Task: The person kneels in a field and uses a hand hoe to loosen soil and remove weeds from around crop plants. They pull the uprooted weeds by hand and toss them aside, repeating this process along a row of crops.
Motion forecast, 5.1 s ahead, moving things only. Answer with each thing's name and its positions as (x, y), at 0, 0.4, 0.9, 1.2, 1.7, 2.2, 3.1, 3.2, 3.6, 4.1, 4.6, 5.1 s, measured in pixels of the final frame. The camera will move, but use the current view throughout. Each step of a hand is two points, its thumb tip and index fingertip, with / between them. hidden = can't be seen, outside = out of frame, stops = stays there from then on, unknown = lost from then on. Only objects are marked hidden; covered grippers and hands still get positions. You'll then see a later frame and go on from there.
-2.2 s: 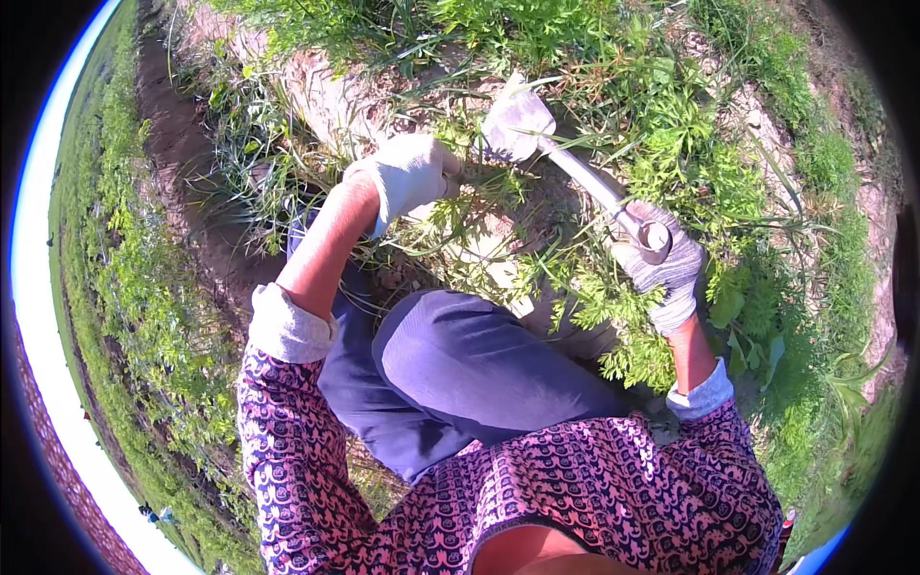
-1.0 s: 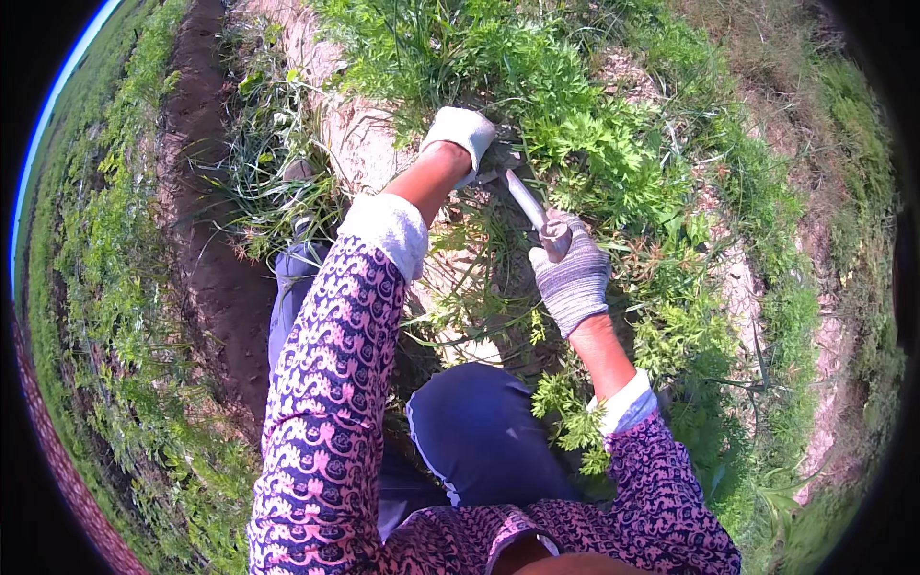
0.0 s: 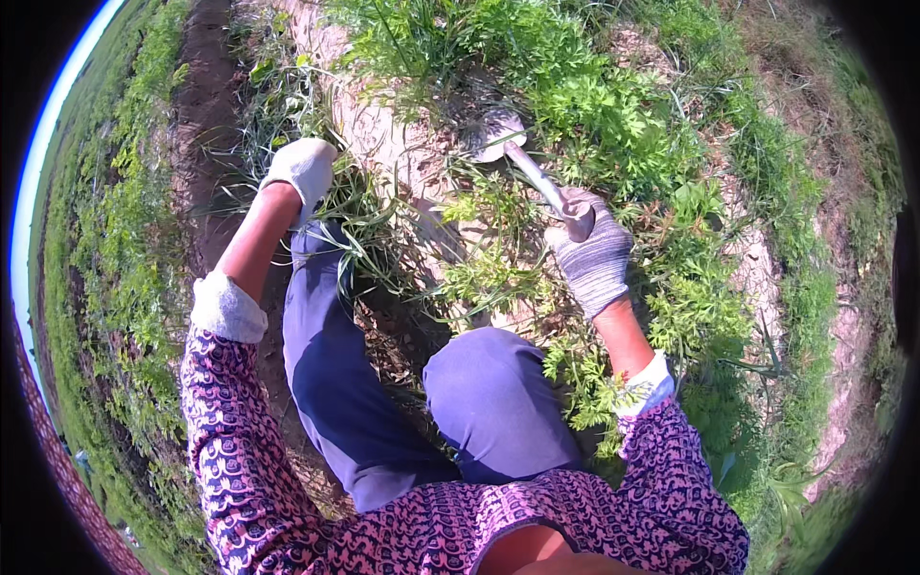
short metal hand hoe: (526, 165) (525, 108) (520, 95) (511, 91) (508, 91) (506, 103) (479, 62) (483, 69) (476, 64) (495, 100) (532, 143) (516, 124)
clump of grassy weeds: hidden (436, 24) (436, 24) (436, 24) (454, 30) (451, 36) (439, 23) (424, 19) (448, 28) (419, 26) (215, 106) hidden
left hand: (322, 165)/(321, 166) (418, 122)/(419, 122) (466, 71)/(475, 51) (429, 58)/(431, 53) (425, 55)/(427, 50) (436, 47)/(430, 48) (407, 29)/(405, 27) (393, 18)/(391, 18) (414, 32)/(410, 29) (372, 42)/(383, 32) (183, 134)/(192, 117) (340, 135)/(341, 127)
right hand: (550, 229)/(567, 194) (552, 152)/(562, 129) (547, 136)/(564, 119) (553, 140)/(556, 106) (537, 129)/(549, 106) (524, 142)/(537, 115) (498, 93)/(505, 74) (502, 105)/(509, 83) (488, 97)/(497, 77) (510, 155)/(524, 128) (558, 215)/(576, 183) (543, 195)/(563, 159)

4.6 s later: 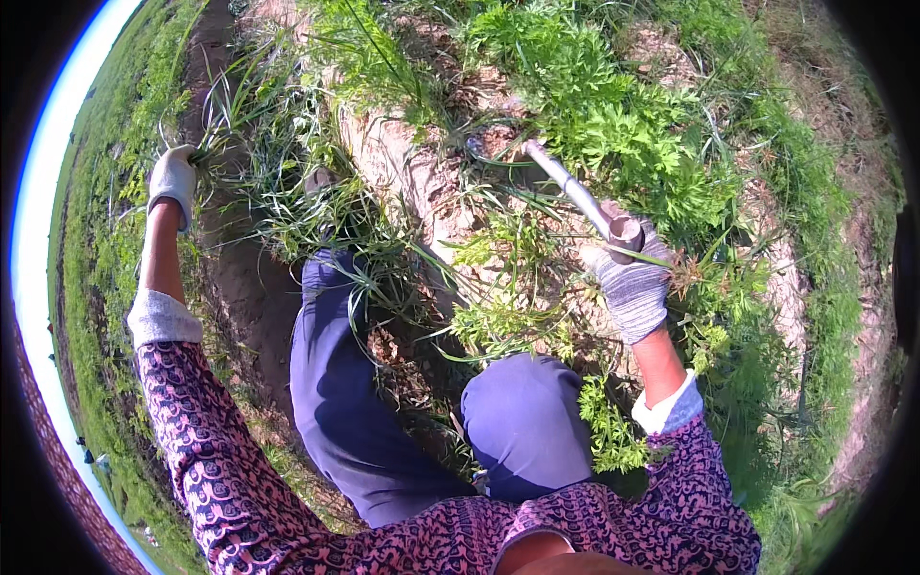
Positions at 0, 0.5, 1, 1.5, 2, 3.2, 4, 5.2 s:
short metal hand hoe: (553, 168) (534, 147) (561, 182) (480, 183) (461, 180) (610, 260) (608, 239) (609, 299)
long-bladed grass weed: (395, 65) (395, 65) (380, 42) (264, 135) (195, 156) hidden hidden hidden
tuft of long grass weeds: hidden hidden hidden hidden hidden hidden (576, 128) (347, 141)
left hand: (190, 165)/(198, 147) (350, 162)/(350, 153) (425, 70)/(421, 80) (311, 123)/(320, 137) (244, 131)/(256, 140) (523, 138)/(517, 136) (567, 129)/(565, 136) (368, 172)/(357, 181)
right hand: (582, 248)/(601, 211) (566, 225)/(587, 185) (593, 264)/(612, 228) (526, 248)/(540, 207) (502, 235)/(512, 194) (645, 353)/(671, 317) (645, 319)/(665, 296) (632, 382)/(656, 342)

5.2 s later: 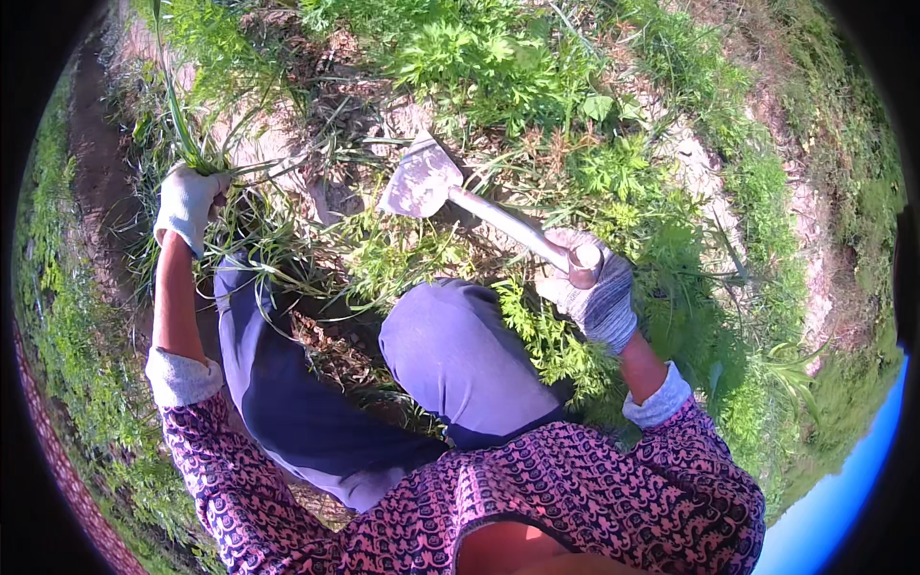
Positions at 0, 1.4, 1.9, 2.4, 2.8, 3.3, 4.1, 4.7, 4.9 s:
short metal hand hoe: (486, 210) (511, 192) (498, 193) (578, 292) (584, 288) (574, 273) (559, 277) (593, 270) (568, 276)
bunch of long grass weeds: hidden hidden hidden hidden hidden hidden (475, 130) (489, 142) (493, 145)
left hand: (227, 173)/(221, 186) (465, 113)/(454, 112) (450, 116)/(444, 116) (460, 180)/(450, 174) (516, 184)/(509, 179) (512, 186)/(502, 179) (496, 154)/(478, 153) (486, 158)/(464, 144) (492, 156)/(469, 143)
right hand: (540, 284)/(551, 237) (551, 250)/(563, 218) (534, 245)/(545, 223) (617, 365)/(632, 329) (609, 348)/(626, 315) (602, 335)/(617, 298) (595, 338)/(607, 304) (636, 351)/(650, 316) (615, 347)/(627, 312)

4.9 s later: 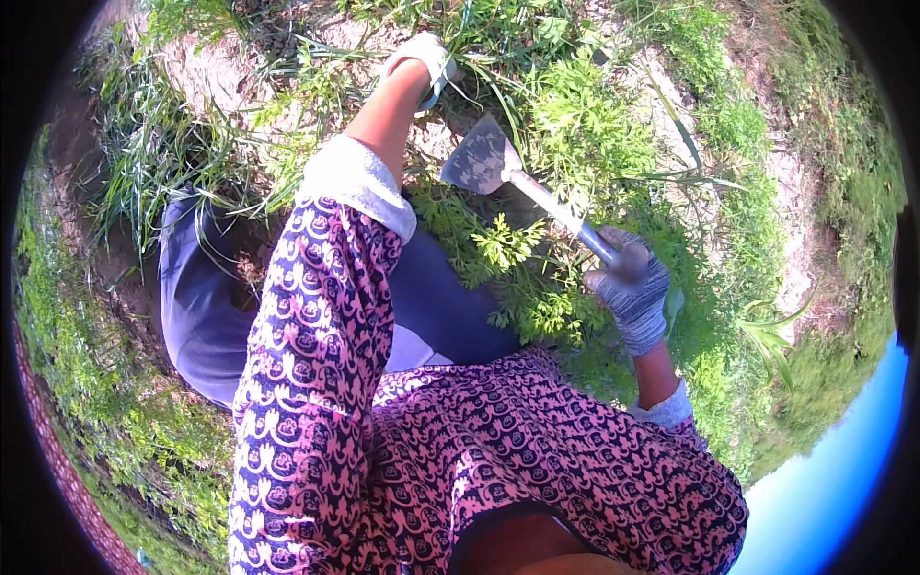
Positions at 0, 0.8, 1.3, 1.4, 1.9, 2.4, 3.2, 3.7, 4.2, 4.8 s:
short metal hand hoe: (535, 191) (515, 136) (540, 109) (520, 131) (511, 141) (763, 110) (532, 49) (512, 21) (680, 128) (620, 135)
bunch of long grass weeds: (460, 65) (423, 23) outside outside outside (126, 56) hidden hidden hidden hidden
left hand: (459, 74)/(436, 64) (372, 54)/(370, 44) outside outside outside unknown
right hand: (590, 275)/(603, 236) (549, 209)/(567, 174) (608, 157)/(600, 155) (567, 179)/(572, 160) (563, 223)/(582, 173) (770, 178)/(784, 164) (579, 77)/(581, 79) (511, 19)/(526, 23) (694, 168)/(702, 150) (634, 143)/(636, 152)

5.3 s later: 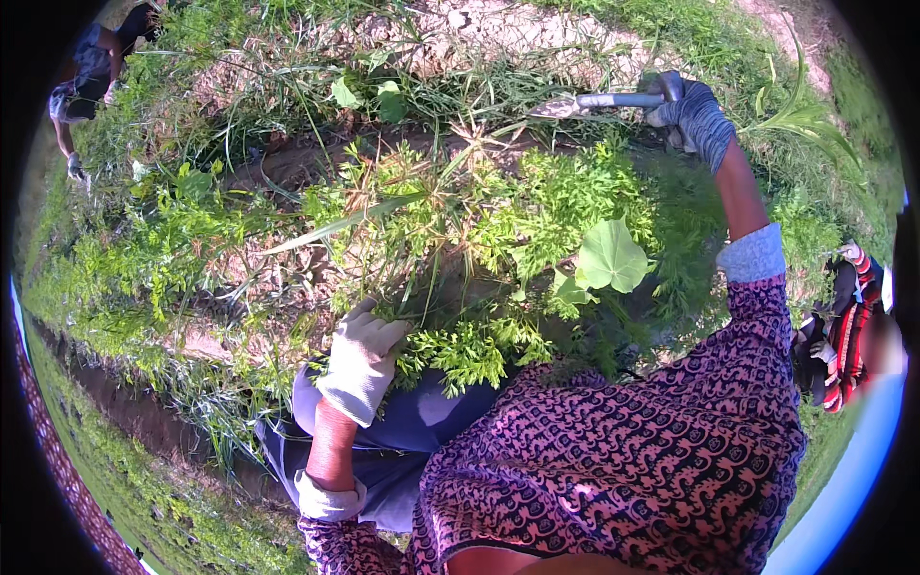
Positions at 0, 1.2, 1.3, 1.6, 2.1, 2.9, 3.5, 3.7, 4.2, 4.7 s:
short metal hand hoe: (601, 101) (531, 121) (533, 128) (567, 140) (543, 241) (546, 252) (531, 254) (520, 241) (534, 240) (559, 141)
left hand: (356, 364)/(344, 346) (430, 321)/(422, 297) (461, 321)/(459, 302) (448, 220)/(445, 199) (448, 202)/(429, 194) (448, 183)/(421, 190) (434, 188)/(407, 188) (436, 195)/(411, 197) (449, 226)/(429, 227) (465, 262)/(467, 262)
right hand: (646, 115)/(646, 96) (608, 154)/(607, 120) (609, 159)/(607, 124) (667, 209)/(661, 154) (636, 273)/(617, 223) (613, 281)/(593, 240) (600, 283)/(583, 236) (597, 271)/(584, 225) (597, 258)/(585, 226) (684, 231)/(678, 153)

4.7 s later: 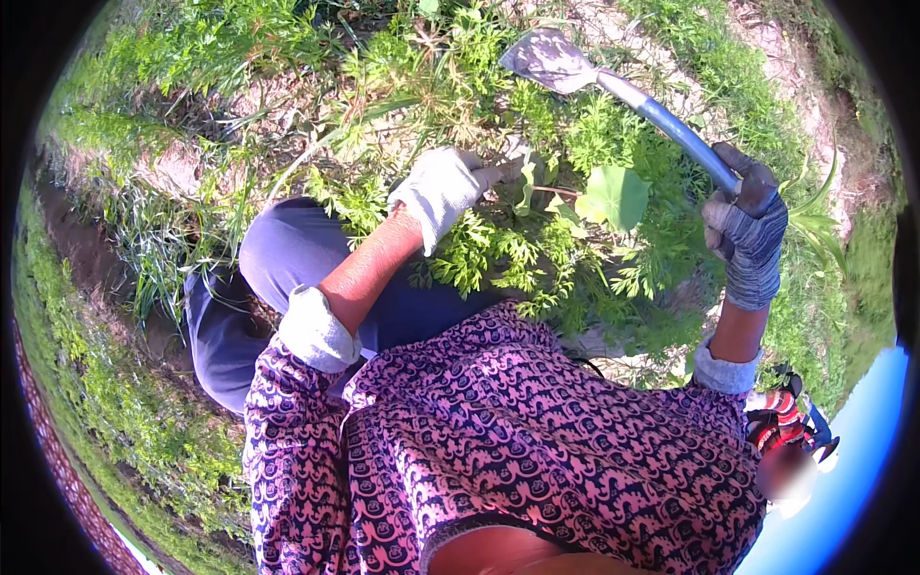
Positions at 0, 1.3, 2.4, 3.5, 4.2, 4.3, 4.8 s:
short metal hand hoe: (632, 96) (593, 75) (532, 95) (543, 187) (566, 189) (543, 185) (497, 167)
left hand: (490, 169)/(488, 174) (485, 136)/(485, 129) (256, 134)/(253, 128) (464, 136)/(429, 126) (428, 128)/(425, 121) (412, 114)/(408, 108) (333, 98)/(330, 107)
right hand: (710, 209)/(720, 156) (666, 186)/(681, 134) (609, 170)/(620, 131) (634, 245)/(625, 194) (635, 247)/(630, 202) (626, 242)/(621, 200) (569, 228)/(566, 185)

